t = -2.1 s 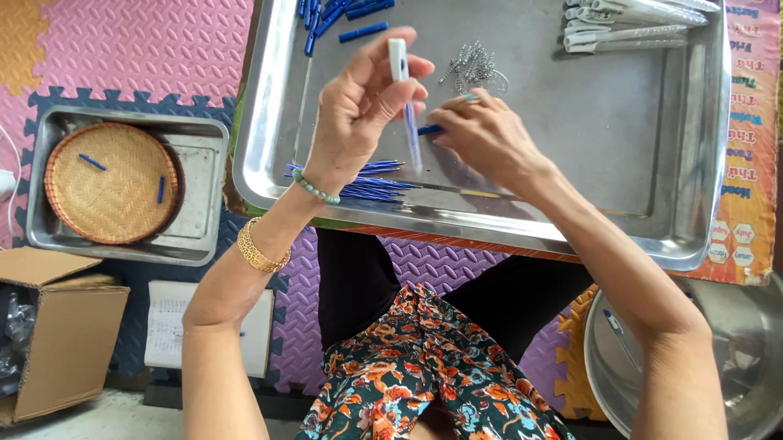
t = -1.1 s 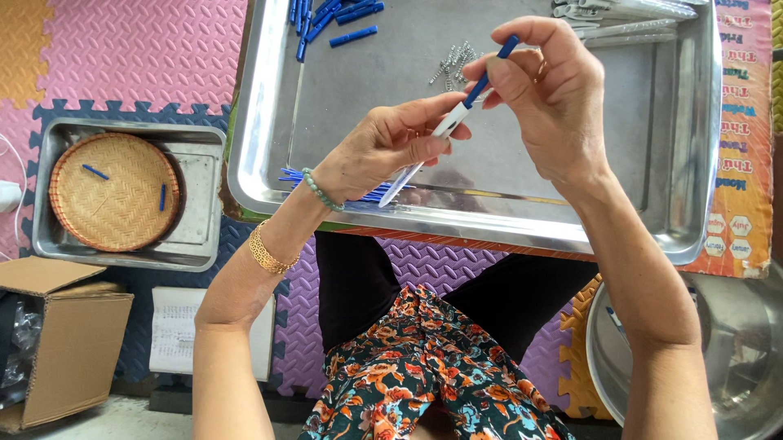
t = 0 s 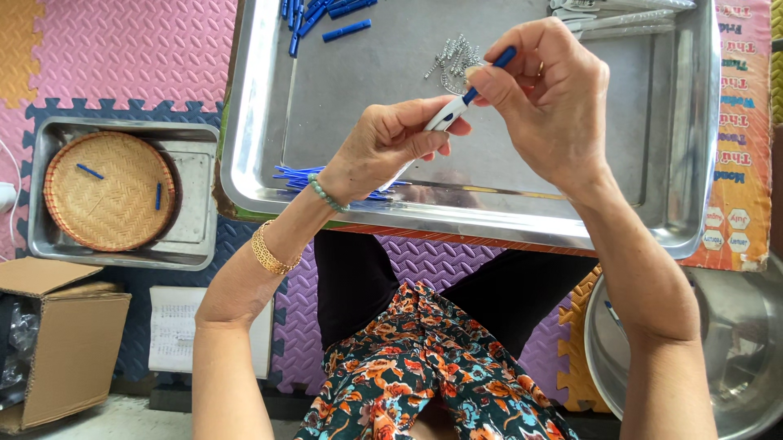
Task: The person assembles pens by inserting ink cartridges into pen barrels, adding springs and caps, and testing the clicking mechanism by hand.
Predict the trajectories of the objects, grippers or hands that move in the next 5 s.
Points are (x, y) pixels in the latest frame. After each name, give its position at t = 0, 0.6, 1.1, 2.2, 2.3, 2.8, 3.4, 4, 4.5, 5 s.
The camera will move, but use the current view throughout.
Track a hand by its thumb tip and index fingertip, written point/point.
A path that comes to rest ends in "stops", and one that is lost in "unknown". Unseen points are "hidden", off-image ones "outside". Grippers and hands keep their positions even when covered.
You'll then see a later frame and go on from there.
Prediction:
white and clear pen barrel: (425, 142) (426, 140) (434, 140) (458, 145) (468, 138) (483, 154) (478, 154) (477, 148) (487, 147) (479, 153)
blue pen plunger: (489, 75) (503, 68) (500, 79) (509, 100) (525, 90) (543, 111) (573, 95) (535, 107) (579, 109) (596, 105)
left hand: (444, 140)/(463, 101) (445, 140)/(463, 99) (450, 143)/(470, 102) (482, 143)/(501, 94) (492, 137)/(512, 88) (501, 136)/(532, 118) (487, 143)/(517, 119) (488, 138)/(515, 112) (507, 159)/(532, 113) (495, 161)/(524, 118)
right hand: (471, 67)/(495, 64) (491, 52)/(518, 52) (484, 72)/(495, 68) (519, 116)/(511, 92) (551, 95)/(532, 75) (550, 96)/(547, 101) (615, 59)/(592, 71) (547, 109)/(534, 96) (572, 104)/(563, 98) (622, 82)/(602, 86)

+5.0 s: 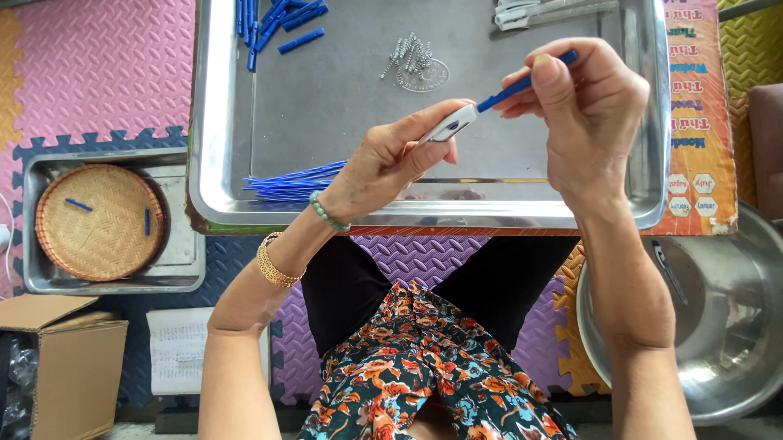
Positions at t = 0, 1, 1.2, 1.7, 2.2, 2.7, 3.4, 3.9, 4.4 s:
white and clear pen barrel: (427, 143) (423, 147) (426, 143) (439, 152) (450, 154) (450, 162) (441, 158) (566, 178) (581, 197)
blue pen plunger: (526, 83) (497, 101) (492, 93) (488, 100) (503, 106) (498, 125) (484, 113) (642, 157) (659, 166)
left hand: (443, 149)/(465, 104) (442, 156)/(458, 109) (437, 149)/(460, 110) (445, 131)/(465, 167) (455, 143)/(485, 149) (456, 148)/(482, 158) (446, 141)/(479, 155) (568, 178)/(564, 214) (585, 185)/(593, 209)
right hand: (542, 58)/(531, 64) (493, 98)/(481, 73) (496, 95)/(508, 70) (506, 121)/(491, 83) (527, 103)/(507, 90) (497, 117)/(493, 111) (502, 130)/(487, 113) (614, 170)/(671, 142) (638, 180)/(602, 157)

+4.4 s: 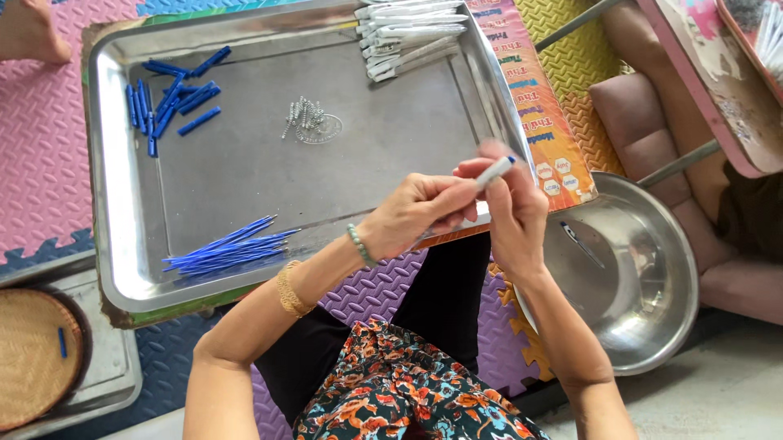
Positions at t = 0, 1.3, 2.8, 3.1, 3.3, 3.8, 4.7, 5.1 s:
blue ink refill: hidden (203, 224) (241, 175) (254, 173) (256, 175) (262, 133) (236, 121) (224, 110)
small metal spring: hidden hidden (337, 139) (308, 149) (306, 156) (308, 157) (290, 153) (281, 136)
white and clear pen barrel: hidden hidden hidden hidden hidden hidden (431, 61) (359, 154)
left hand: (466, 188)/(479, 205) (225, 215)/(214, 216) (264, 165)/(270, 157) (266, 165)/(277, 161) (269, 168)/(279, 165) (281, 153)/(182, 83) (260, 134)/(270, 125) (242, 118)/(251, 107)
right hand: (496, 174)/(468, 163) (316, 102)/(320, 93) (333, 128)/(331, 127) (322, 143)/(314, 140) (316, 151)/(310, 148) (314, 165)/(311, 160) (421, 84)/(429, 71) (350, 163)/(354, 151)

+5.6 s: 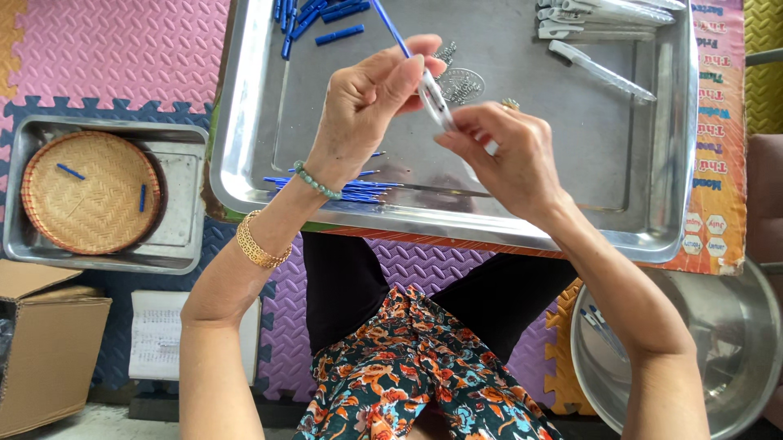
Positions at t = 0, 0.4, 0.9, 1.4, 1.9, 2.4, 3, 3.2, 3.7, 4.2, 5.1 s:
blue ink refill: (399, 42) (333, 79) (283, 101) hidden hidden hidden hidden hidden hidden hidden hidden
white and clear pen barrel: (450, 126) (321, 60) (279, 78) (358, 118) (375, 122) (378, 128) (392, 120) (393, 118) (418, 112) (427, 119) (737, 322)
blue pen plunger: (340, 34) (340, 34) (340, 38) (423, 2) (446, 40) (451, 58) (464, 69) (465, 62) (477, 78) (488, 87) hidden
left hand: (417, 68)/(438, 51) (325, 49)/(323, 13) (284, 61)/(290, 26) (371, 117)/(378, 66) (398, 124)/(404, 77) (408, 128)/(417, 86) (418, 125)/(427, 91) (421, 122)/(426, 85) (446, 123)/(453, 85) (453, 131)/(461, 92) (380, 146)/(384, 130)
right hand: (441, 137)/(447, 130) (400, 25)/(398, 28) (360, 45)/(361, 53) (410, 30)/outside (428, 44)/(444, 49) (454, 50)/(446, 40) (460, 59)/(458, 67) (453, 58)/(487, 39) (489, 70)/(481, 66) (497, 100)/(490, 75) (751, 312)/(747, 307)

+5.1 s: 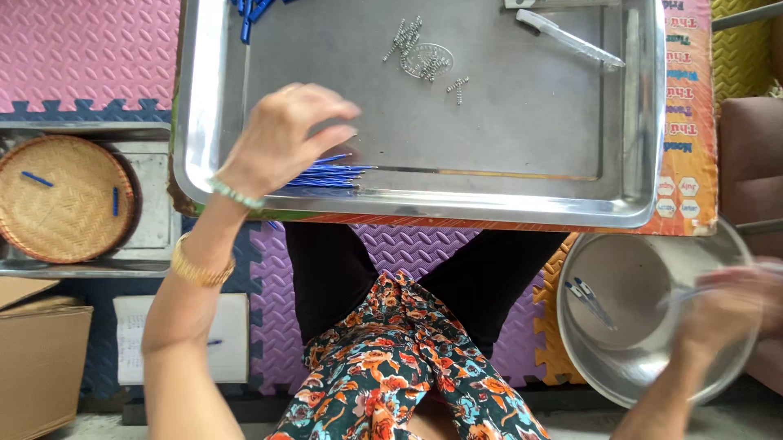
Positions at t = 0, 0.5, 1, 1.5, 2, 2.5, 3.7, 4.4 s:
blue ink refill: hidden (308, 146) (308, 153) (297, 139) (334, 124) (363, 110) (390, 84) (322, 36)
small metal spring: hidden hidden (448, 88) (479, 92) (456, 101) (434, 105) (437, 121) (391, 75)
white and clear pen barrel: (570, 39) (570, 39) (570, 39) (570, 39) (570, 39) (570, 39) (570, 39) (455, 99)
left hand: (352, 135)/(356, 117) (309, 144)/(301, 142) (315, 151)/(306, 151) (309, 138)/(301, 137) (343, 127)/(350, 116) (366, 109)/(387, 100) (409, 90)/(424, 72) (345, 36)/(356, 8)
right hand: (728, 277)/(724, 272) (760, 236)/(774, 235) (449, 96)/(458, 75) (484, 104)/(476, 85) (458, 111)/(459, 92) (449, 105)/(445, 101) (453, 112)/(467, 93) (491, 121)/(487, 104)

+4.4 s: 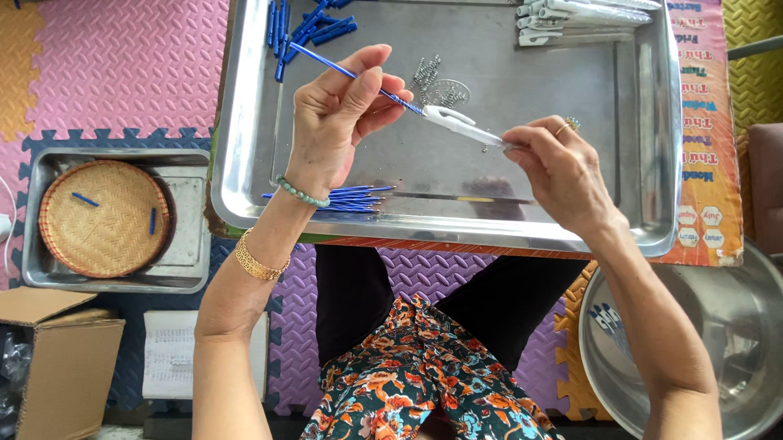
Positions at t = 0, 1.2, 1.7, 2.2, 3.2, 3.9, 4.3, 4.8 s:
blue ink refill: (356, 78) (314, 102) (276, 125) hidden hidden hidden hidden hidden
white and clear pen barrel: (477, 132) (288, 78) (262, 98) (309, 132) (335, 147) (346, 144) (351, 144) (367, 147)
blue pen plunger: (334, 33) (334, 33) (340, 50) (363, 49) (382, 76) (386, 84) (379, 93) (405, 102)
left hand: (377, 78)/(387, 53) (302, 79)/(297, 43) (270, 91)/(271, 56) (320, 122)/(347, 95) (348, 138)/(376, 112) (354, 138)/(381, 109) (358, 132)/(386, 99) (376, 137)/(407, 116)
right hand: (512, 151)/(507, 135) (366, 82)/(357, 72) (353, 49)/(357, 43) (357, 65)/(359, 49) (373, 68)/(371, 70) (381, 79)/(383, 63) (389, 111)/(374, 80) (410, 88)/(404, 95)

